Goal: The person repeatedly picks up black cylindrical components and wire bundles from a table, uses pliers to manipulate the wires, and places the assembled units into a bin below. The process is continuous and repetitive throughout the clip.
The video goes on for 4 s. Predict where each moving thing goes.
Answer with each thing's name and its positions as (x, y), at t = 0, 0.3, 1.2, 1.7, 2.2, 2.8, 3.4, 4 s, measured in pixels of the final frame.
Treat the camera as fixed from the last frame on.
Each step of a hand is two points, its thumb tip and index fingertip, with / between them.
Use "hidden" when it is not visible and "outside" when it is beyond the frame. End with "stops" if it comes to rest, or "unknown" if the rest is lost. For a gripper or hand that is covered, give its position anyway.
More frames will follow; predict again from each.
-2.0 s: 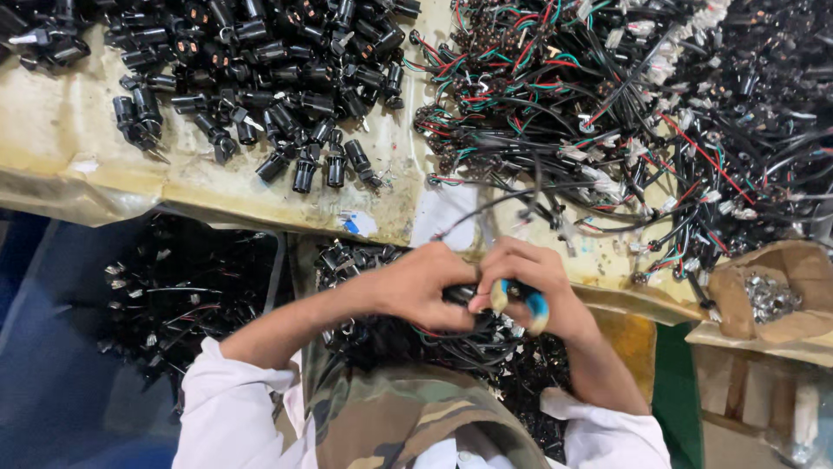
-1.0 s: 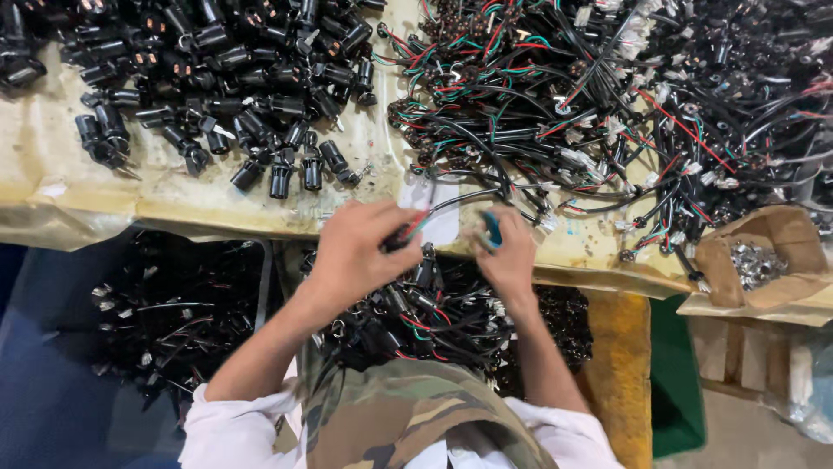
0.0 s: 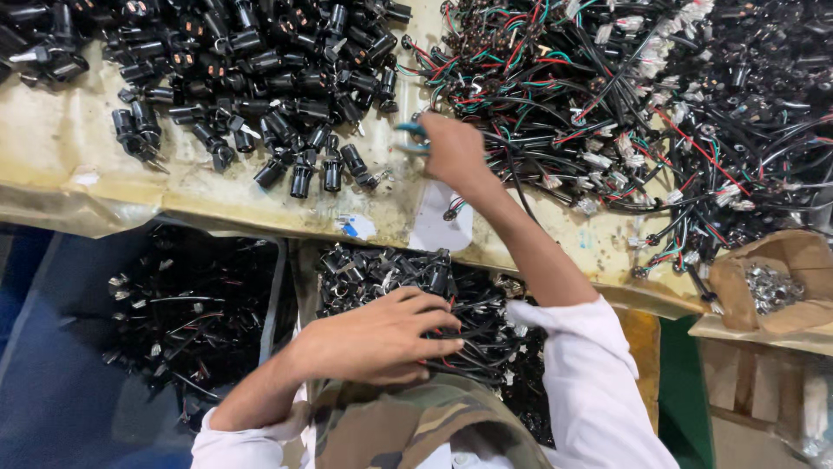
blue-handled pliers: (414, 137) (587, 96) (478, 244) (496, 306) (595, 311) (545, 137) (526, 217) (469, 234)
black cylindrical switch: (355, 163) (355, 163) (421, 230) (448, 301) (472, 325) hidden hidden hidden
black cylindrical switch: hidden hidden hidden hidden hidden hidden (357, 77) (422, 245)
black wire harness: hidden hidden (528, 193) (475, 233) (497, 302) (483, 375) hidden hidden
black wire harness: hidden hidden hidden hidden hidden hidden (620, 129) (535, 199)
left hand: (419, 376)/(458, 345) (384, 214)/(367, 214) (437, 246)/(449, 217) (456, 335)/(459, 315) (479, 351)/(476, 320) (425, 386)/(455, 375) (378, 98)/(378, 71) (422, 243)/(436, 251)
right hand: (431, 148)/(429, 128) (529, 105)/(546, 101) (473, 248)/(485, 233) (478, 321)/(473, 300) (651, 346)/(564, 317) (513, 153)/(539, 154) (520, 209)/(516, 203) (469, 245)/(470, 227)

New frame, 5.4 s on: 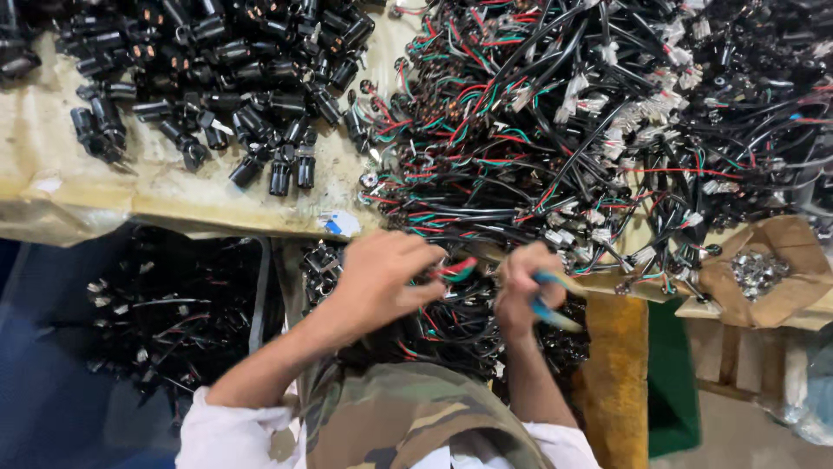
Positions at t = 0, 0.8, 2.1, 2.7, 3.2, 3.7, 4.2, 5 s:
blue-handled pliers: (552, 300) (521, 160) (460, 305) (430, 234) (448, 242) (514, 235) (532, 160) (439, 220)
black cylindrical switch: (419, 275) (349, 264) hidden hidden hidden hidden hidden hidden
black cylindrical switch: (355, 128) (355, 128) (394, 206) (360, 226) (400, 226) (417, 229) (412, 224) (393, 253)
black wire harness: (479, 263) (418, 212) hidden hidden hidden hidden hidden hidden
left hand: (437, 286)/(440, 258) (380, 268)/(391, 247) (395, 222)/(396, 188) (344, 216)/(374, 204) (418, 239)/(412, 220) (429, 248)/(429, 222) (431, 244)/(436, 214) (415, 274)/(420, 244)
right hand: (510, 278)/(518, 272) (545, 154)/(542, 143) (467, 298)/(468, 285) (426, 238)/(441, 222) (449, 243)/(457, 223) (504, 236)/(515, 221) (513, 168)/(526, 154) (433, 228)/(443, 209)

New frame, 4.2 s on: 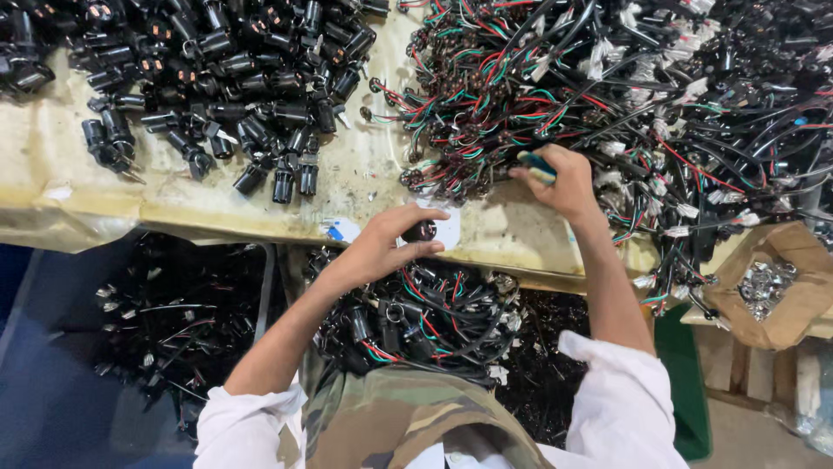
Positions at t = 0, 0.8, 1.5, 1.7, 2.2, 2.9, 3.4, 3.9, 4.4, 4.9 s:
blue-handled pliers: (536, 167) (444, 226) (491, 299) (586, 326) (593, 181) (462, 251) (432, 234) (479, 287) (578, 311) (519, 149)
black cylindrical switch: (419, 231) (402, 259) (434, 303) (472, 348) hidden hidden hidden hidden hidden hidden
black cylindrical switch: hidden hidden hidden hidden hidden (347, 107) (401, 205) (431, 299) (464, 331) (428, 314)
black wire harness: hidden (520, 182) (449, 222) (471, 266) (495, 357) hidden hidden hidden hidden hidden
black wire harness: hidden hidden hidden hidden hidden hidden (498, 183) (460, 224) (490, 253) (487, 267)
left hand: (437, 250)/(442, 220) (421, 279)/(427, 250) (458, 317)/(450, 294) (468, 360)/(461, 338) (413, 381)/(440, 361) (359, 123)/(345, 105) (409, 217)/(411, 193) (445, 314)/(441, 295) (482, 348)/(466, 327) (442, 331)/(457, 304)
right hand: (518, 174)/(530, 161) (439, 233)/(449, 215) (449, 295)/(476, 284) (615, 353)/(551, 345) (562, 192)/(579, 183) (455, 259)/(466, 232) (431, 243)/(438, 222) (437, 289)/(445, 273) (595, 333)/(536, 329) (515, 157)/(540, 139)

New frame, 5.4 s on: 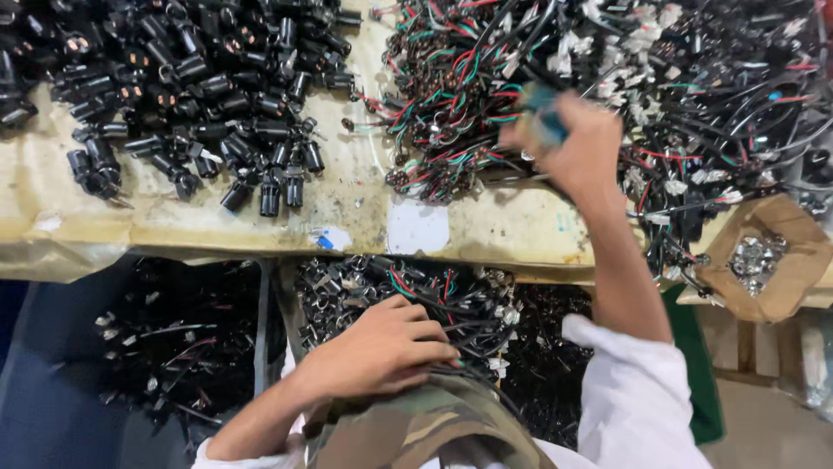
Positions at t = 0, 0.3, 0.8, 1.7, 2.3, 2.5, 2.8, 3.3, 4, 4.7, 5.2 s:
blue-handled pliers: (541, 117) (559, 21) (552, 144) (641, 85) (565, 176) (403, 240) (417, 222) (507, 272) (539, 293) (422, 207) (423, 226)
black cylindrical switch: (312, 156) (312, 156) (312, 156) (308, 155) (322, 245) (352, 254) (355, 264) (394, 281) (440, 341) hidden hidden
black cylindrical switch: (293, 190) (293, 190) (293, 190) (293, 190) (293, 190) (293, 190) (293, 190) (293, 190) (293, 190) (287, 189) (363, 224)
black wire harness: hidden hidden hidden (564, 156) (516, 177) (488, 187) (498, 190) (458, 210) (434, 258) hidden hidden
black wire harness: hidden hidden hidden hidden hidden hidden hidden hidden hidden (476, 175) (490, 187)
left hand: (427, 379)/(452, 358) (411, 378)/(439, 359) (391, 386)/(422, 362) (325, 158)/(304, 144) (353, 248)/(339, 228) (382, 258)/(370, 234) (373, 269)/(384, 263) (421, 299)/(418, 275) (471, 357)/(448, 337) (310, 211)/(287, 185) (353, 223)/(371, 198)
right hand: (501, 134)/(537, 101) (560, 39)/(578, 11) (526, 145)/(541, 126) (594, 98)/(612, 82) (493, 161)/(501, 160) (419, 239)/(411, 220) (426, 236)/(425, 210) (451, 273)/(448, 258) (564, 329)/(508, 333) (408, 214)/(409, 201) (422, 240)/(426, 217)

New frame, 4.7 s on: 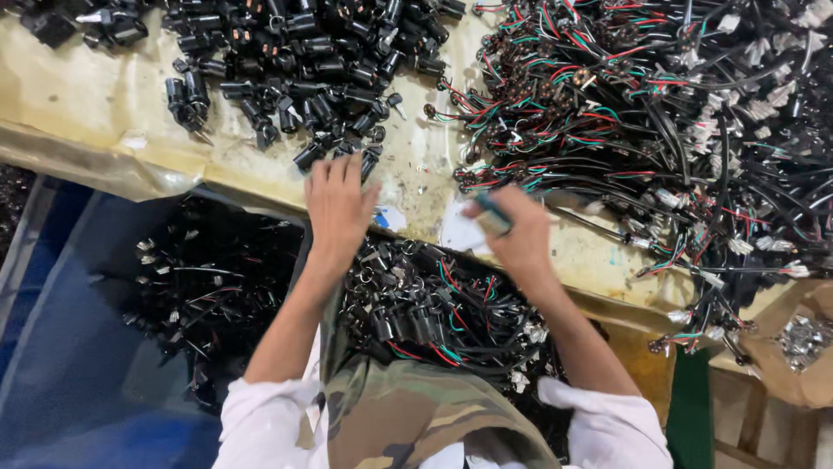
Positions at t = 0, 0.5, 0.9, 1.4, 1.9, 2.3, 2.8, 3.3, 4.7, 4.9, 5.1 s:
blue-handled pliers: (489, 214) (479, 232) (519, 292) (647, 342) (571, 170) (498, 243) (482, 243) (525, 306) (474, 231) stops
black cylindrical switch: (366, 164) (437, 215) (465, 292) (500, 344) hidden hidden hidden hidden hidden hidden hidden
black cylindrical switch: (359, 165) (359, 165) (359, 165) (359, 165) (359, 165) (359, 165) (463, 223) (484, 298) hidden hidden hidden
black cylindrical switch: (308, 155) (308, 155) (308, 155) (308, 155) (308, 155) (308, 155) (308, 155) (308, 155) (307, 160) (339, 159) (418, 197)
black wire harness: (553, 195) (557, 211) (522, 197) (542, 251) (497, 375) hidden hidden hidden hidden hidden hidden
black wire harness: hidden hidden hidden hidden hidden (577, 226) (562, 217) (518, 194) hidden hidden hidden
left hand: (384, 191)/(369, 160) (432, 212)/(450, 192) (476, 317)/(479, 295) (504, 357)/(497, 330) (447, 381)/(475, 366) (373, 200)/(355, 169) (466, 236)/(459, 203) (488, 333)/(485, 308) (321, 173)/(297, 148) (355, 174)/(334, 152) (430, 212)/(421, 183)
right hand: (474, 217)/(479, 205) (475, 246)/(486, 224) (502, 303)/(505, 287) (668, 362)/(595, 353) (536, 187)/(555, 178) (490, 227)/(500, 225) (492, 259)/(493, 235) (513, 315)/(514, 294) (473, 237)/(486, 218) (480, 238)/(490, 215) (481, 243)/(490, 225)

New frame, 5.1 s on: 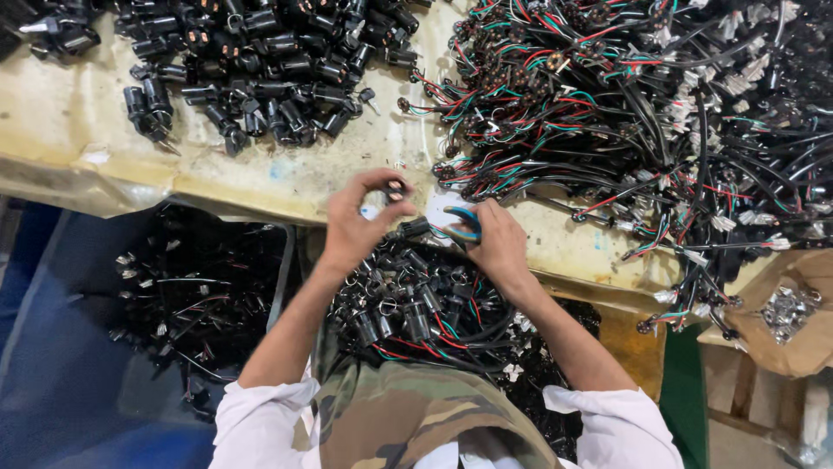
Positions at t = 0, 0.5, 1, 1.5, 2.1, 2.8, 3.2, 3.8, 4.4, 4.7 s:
blue-handled pliers: (462, 224) (500, 295) (611, 319) (553, 189) (483, 225) (602, 312) (522, 286) (621, 236) (586, 133) (502, 206)
black cylindrical switch: (394, 190) (456, 286) (488, 331) hidden hidden hidden hidden hidden hidden hidden
black cylindrical switch: (335, 122) (335, 122) (335, 122) (335, 122) (348, 122) (460, 275) (465, 288) (444, 363) hidden hidden
black wire harness: (534, 195) (493, 183) (514, 248) (508, 359) hidden hidden hidden hidden hidden hidden
black wire harness: hidden hidden hidden hidden (554, 197) (586, 196) (478, 218) (505, 325) hidden hidden
left hand: (408, 205)/(397, 176) (464, 314)/(475, 289) (487, 344)/(478, 319) (434, 374)/(466, 356) (360, 132)/(346, 113) (478, 291)/(488, 265) (484, 303)/(483, 280) (456, 389)/(474, 375) (371, 90)/(345, 57) (397, 138)/(389, 105)
right hand: (464, 233)/(471, 215) (483, 310)/(486, 285) (645, 346)/(578, 338) (514, 196)/(533, 193) (466, 229)/(476, 215) (512, 283)/(531, 266) (486, 295)/(509, 282) (575, 248)/(554, 257) (549, 147)/(552, 148) (484, 205)/(488, 201)

